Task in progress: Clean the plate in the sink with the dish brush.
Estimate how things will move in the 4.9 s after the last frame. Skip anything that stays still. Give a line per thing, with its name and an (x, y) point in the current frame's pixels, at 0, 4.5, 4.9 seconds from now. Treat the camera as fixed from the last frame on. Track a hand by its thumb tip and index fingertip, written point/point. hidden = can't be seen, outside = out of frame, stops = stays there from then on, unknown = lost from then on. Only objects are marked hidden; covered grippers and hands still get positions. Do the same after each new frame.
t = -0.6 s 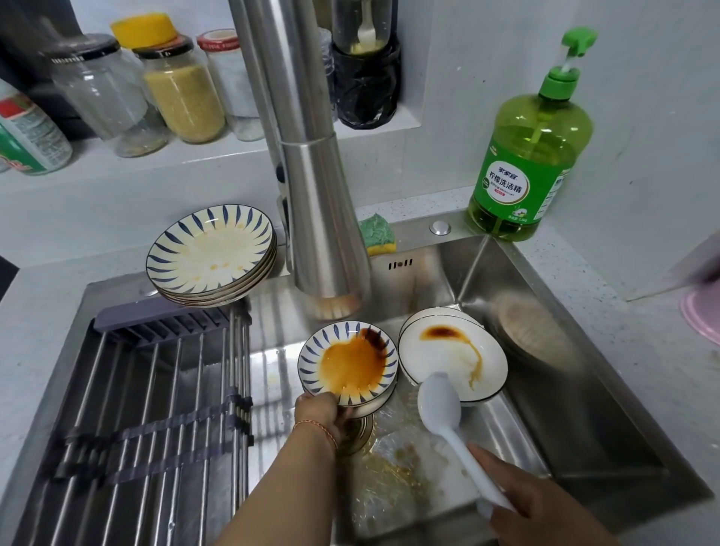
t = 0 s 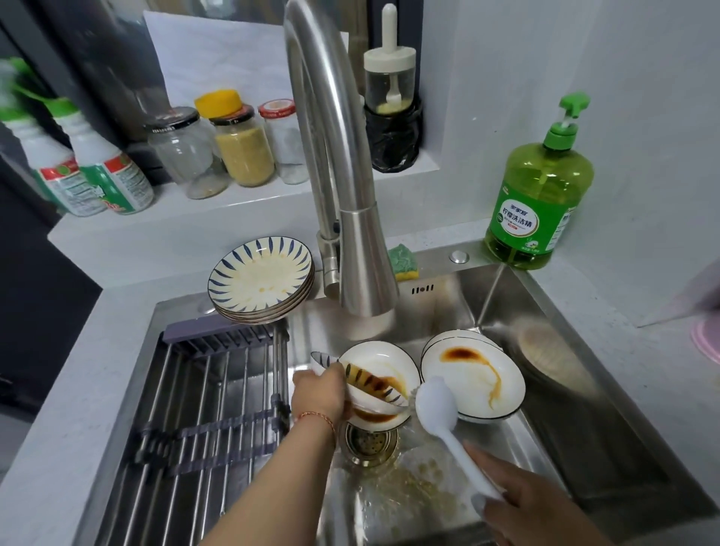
white dish brush with metal handle: (466, 462) (395, 503) (463, 403)
blue-striped plate: (360, 385) (368, 408) (364, 405)
left hand: (336, 368)/(327, 379) (305, 389)/(325, 380) (297, 395)/(319, 383)
right hand: (464, 486)/(442, 430) (404, 489)/(383, 428) (447, 415)/(450, 408)

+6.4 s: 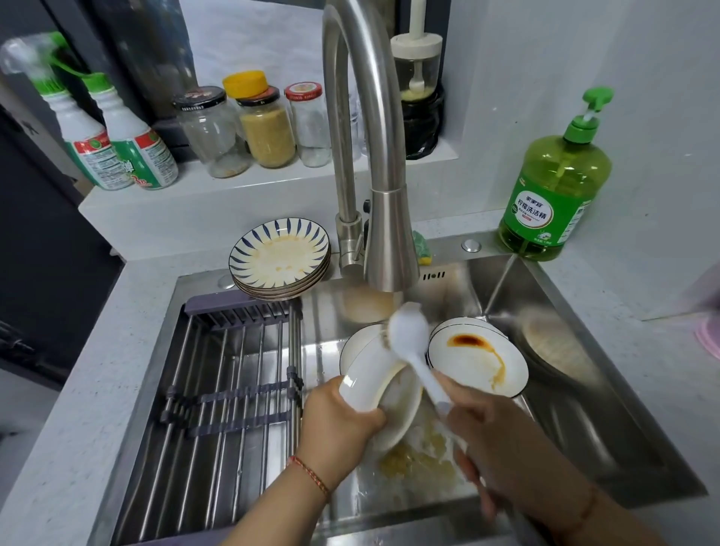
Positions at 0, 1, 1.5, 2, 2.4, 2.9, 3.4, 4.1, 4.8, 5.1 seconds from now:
white dish brush with metal handle: (440, 397) (421, 439) (489, 403) (492, 404) (493, 390) (503, 402) (428, 468) (478, 422) (482, 434) (424, 469)
blue-striped plate: (380, 394) (383, 409) (380, 387) (401, 398) (407, 421) (393, 415) (386, 406) (381, 402) (380, 404) (395, 401)
left hand: (389, 413)/(372, 400) (385, 424)/(369, 420) (383, 415)/(361, 382) (388, 414)/(385, 369) (397, 425)/(396, 372) (387, 429)/(377, 406) (377, 418)/(362, 415) (371, 423)/(364, 413) (375, 423)/(362, 407) (387, 421)/(370, 414)
right hand: (441, 398)/(412, 369) (417, 425)/(393, 382) (467, 400)/(462, 408) (447, 412)/(462, 371) (450, 420)/(450, 343) (483, 402)/(464, 362) (412, 465)/(386, 398) (466, 428)/(437, 391) (478, 458)/(447, 436) (404, 471)/(371, 420)

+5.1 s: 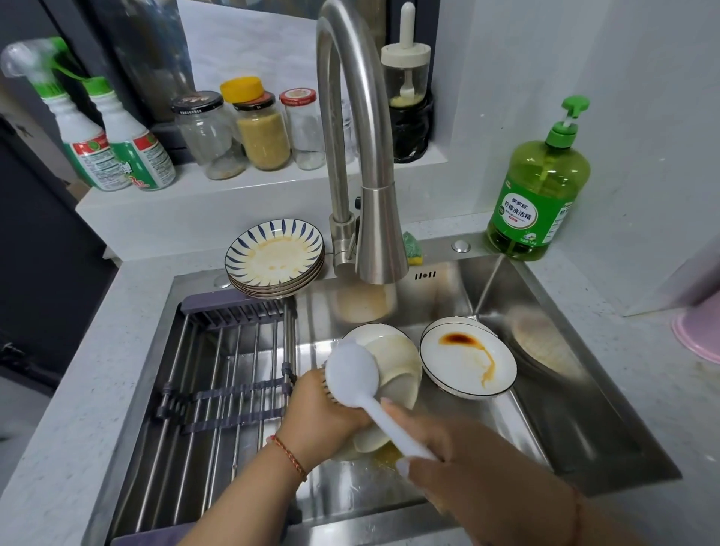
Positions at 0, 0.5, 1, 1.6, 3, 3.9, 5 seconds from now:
white dish brush with metal handle: (411, 448) (471, 420) (459, 395) (465, 382) (458, 414) (462, 429) (435, 408)
blue-striped plate: (386, 392) (361, 385) (377, 399) (372, 398) (358, 401) (350, 396) (354, 384)
left hand: (378, 412)/(362, 404) (357, 399)/(339, 371) (368, 423)/(366, 386) (362, 419)/(350, 385) (353, 423)/(339, 388) (347, 416)/(328, 381) (348, 385)/(332, 366)
right hand: (393, 452)/(361, 403) (452, 425)/(449, 420) (419, 392)/(431, 379) (447, 388)/(440, 376) (439, 392)/(411, 377) (442, 403)/(422, 410) (424, 385)/(392, 372)

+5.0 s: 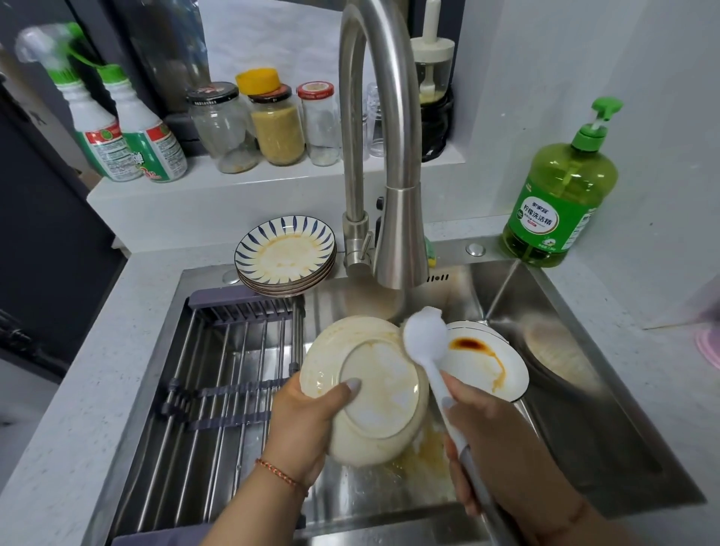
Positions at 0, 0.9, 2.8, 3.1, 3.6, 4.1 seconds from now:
white dish brush with metal handle: (453, 422) (434, 441) hidden hidden hidden hidden
blue-striped plate: (364, 390) (342, 364) hidden hidden hidden hidden
left hand: (360, 391)/(343, 369) (340, 356)/(325, 343) unknown
right hand: (440, 396)/(409, 382) (422, 411)/(394, 409) unknown

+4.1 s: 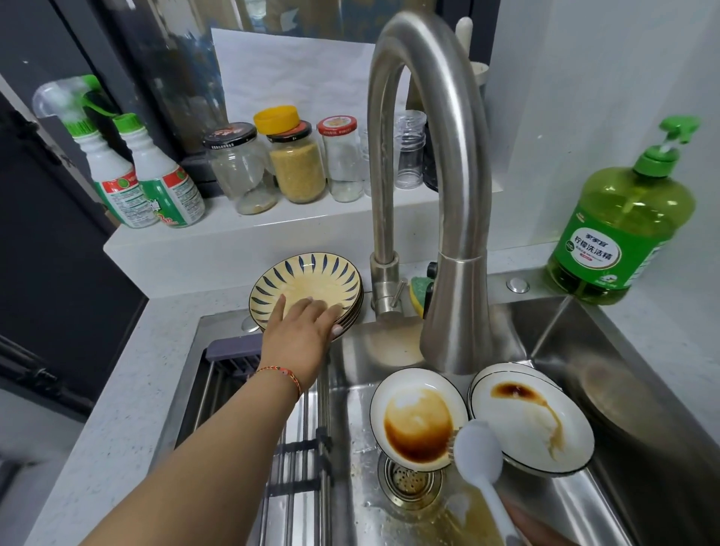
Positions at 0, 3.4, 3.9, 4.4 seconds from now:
white plate with dark rim: (419, 418) (436, 462) (428, 448) (432, 447)

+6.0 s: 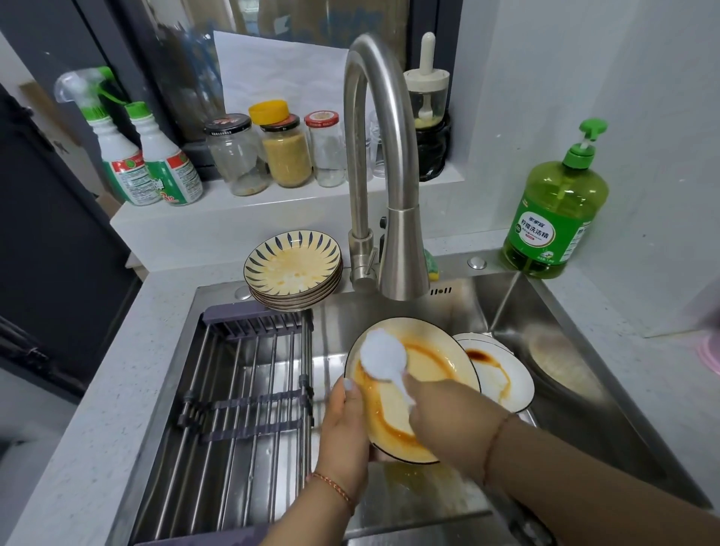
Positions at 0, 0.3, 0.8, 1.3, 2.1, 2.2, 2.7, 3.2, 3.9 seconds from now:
white dish brush with metal handle: (409, 403) (462, 446) (441, 388) (409, 444) (479, 420) (479, 421) (478, 450) (435, 450) (445, 416)
white plate with dark rim: (412, 385) (396, 385) (408, 403) (403, 402) (403, 399) (406, 406) (400, 414) (387, 415) (377, 427)
left hand: (348, 374)/(372, 377) (338, 369)/(364, 373) (349, 386)/(375, 388) (340, 384)/(364, 384) (344, 383)/(361, 387) (358, 390)/(347, 370) (402, 468)/(405, 429) (387, 430)/(375, 417) (377, 445)/(371, 423)
right hand: (422, 400)/(404, 361) (456, 438)/(436, 407) (461, 405)/(441, 351) (399, 437)/(387, 430) (454, 417)/(469, 418) (456, 422)/(467, 421) (444, 389)/(441, 414) (420, 440)/(395, 399) (438, 410)/(424, 407)

